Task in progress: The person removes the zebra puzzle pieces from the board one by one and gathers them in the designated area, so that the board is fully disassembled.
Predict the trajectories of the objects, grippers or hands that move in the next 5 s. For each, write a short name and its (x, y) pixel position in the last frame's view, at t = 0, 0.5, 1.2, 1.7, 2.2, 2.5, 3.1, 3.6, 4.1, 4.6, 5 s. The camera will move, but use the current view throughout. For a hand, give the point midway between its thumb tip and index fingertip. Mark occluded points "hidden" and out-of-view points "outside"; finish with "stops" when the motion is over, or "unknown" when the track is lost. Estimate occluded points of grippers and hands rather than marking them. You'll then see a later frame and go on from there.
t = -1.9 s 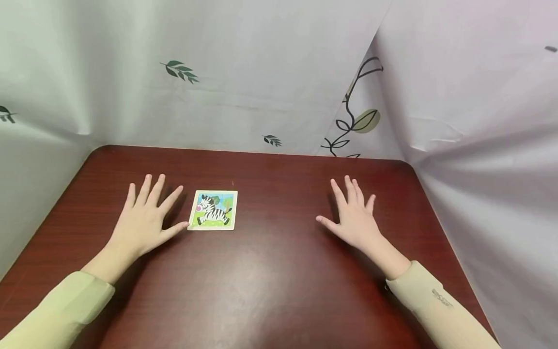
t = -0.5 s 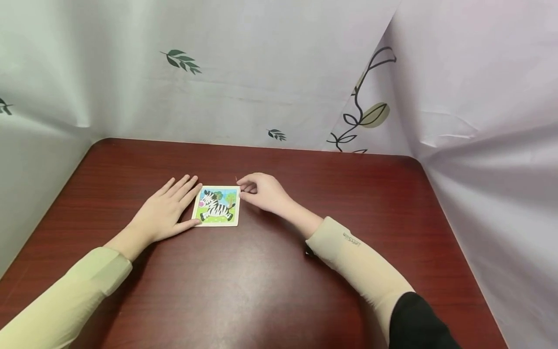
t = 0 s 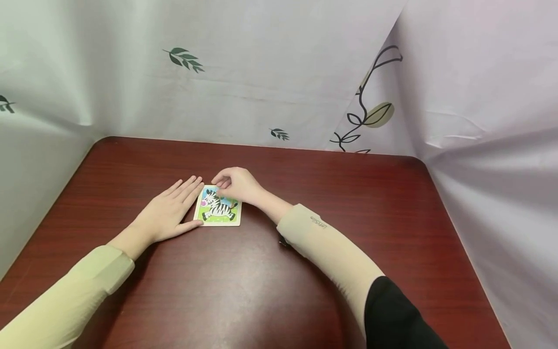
blue corner puzzle piece with zebra head: (208, 194) (208, 194) (210, 193) (209, 192) (228, 181) (250, 181) (265, 185) stops
right hand: (208, 189) (203, 193) (203, 192) (201, 188) (223, 176) (245, 176) (262, 181) (262, 183) (263, 183) (242, 179) (221, 185)

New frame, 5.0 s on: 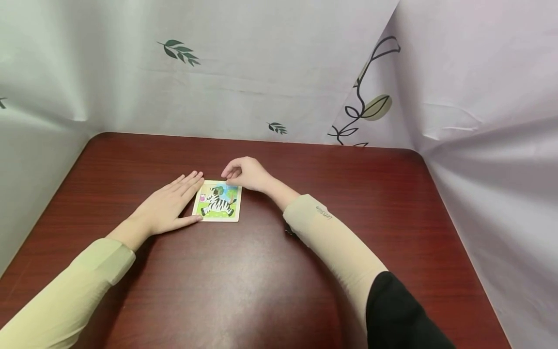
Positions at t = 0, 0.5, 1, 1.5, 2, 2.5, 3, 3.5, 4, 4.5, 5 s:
blue edge puzzle piece with tree: (219, 189) (219, 189) (219, 187) (219, 187) (219, 186) (220, 186) (219, 186) (218, 185) (228, 179) (258, 178) (280, 182)
right hand: (219, 180) (207, 188) (206, 191) (206, 191) (206, 190) (210, 189) (209, 186) (211, 183) (221, 175) (251, 174) (272, 178)

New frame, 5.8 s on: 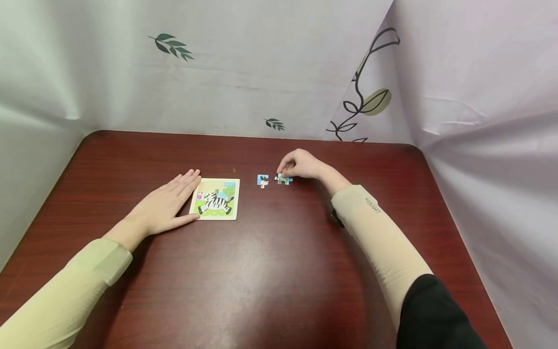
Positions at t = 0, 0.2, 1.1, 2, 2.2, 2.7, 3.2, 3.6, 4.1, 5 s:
blue and green corner puzzle piece: (229, 188) (229, 188) (229, 188) (229, 188) (229, 188) (229, 188) (229, 187) (230, 187) (230, 187) (260, 171)
right hand: (277, 174) (278, 175) (267, 170) (227, 181) (224, 183) (222, 188) (221, 190) (221, 189) (222, 183) (255, 165)

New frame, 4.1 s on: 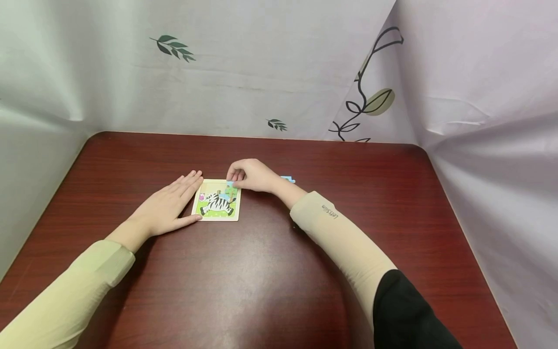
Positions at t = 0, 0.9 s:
blue and green corner puzzle piece: (232, 188) (262, 172)
right hand: (224, 184) (257, 166)

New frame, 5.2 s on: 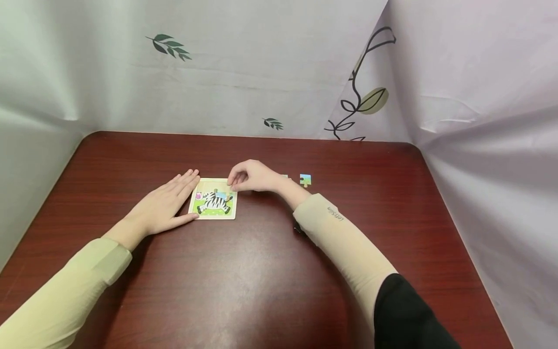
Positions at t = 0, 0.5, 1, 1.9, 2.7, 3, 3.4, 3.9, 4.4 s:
right hand: (225, 189) (208, 195) (197, 197) stops

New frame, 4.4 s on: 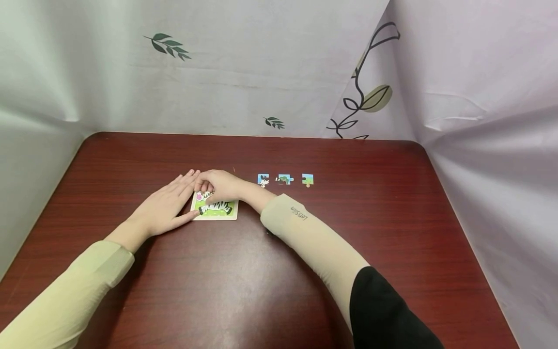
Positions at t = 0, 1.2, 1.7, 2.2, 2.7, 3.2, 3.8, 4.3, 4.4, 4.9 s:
puzzle piece with pink zebra muzzle: (203, 196) (202, 187) (223, 184) (244, 193) (259, 197) (262, 199) stops
right hand: (194, 197) (194, 184) (214, 181) (236, 189) (251, 194) (256, 195) (257, 199) (257, 195) (256, 194) (237, 192)

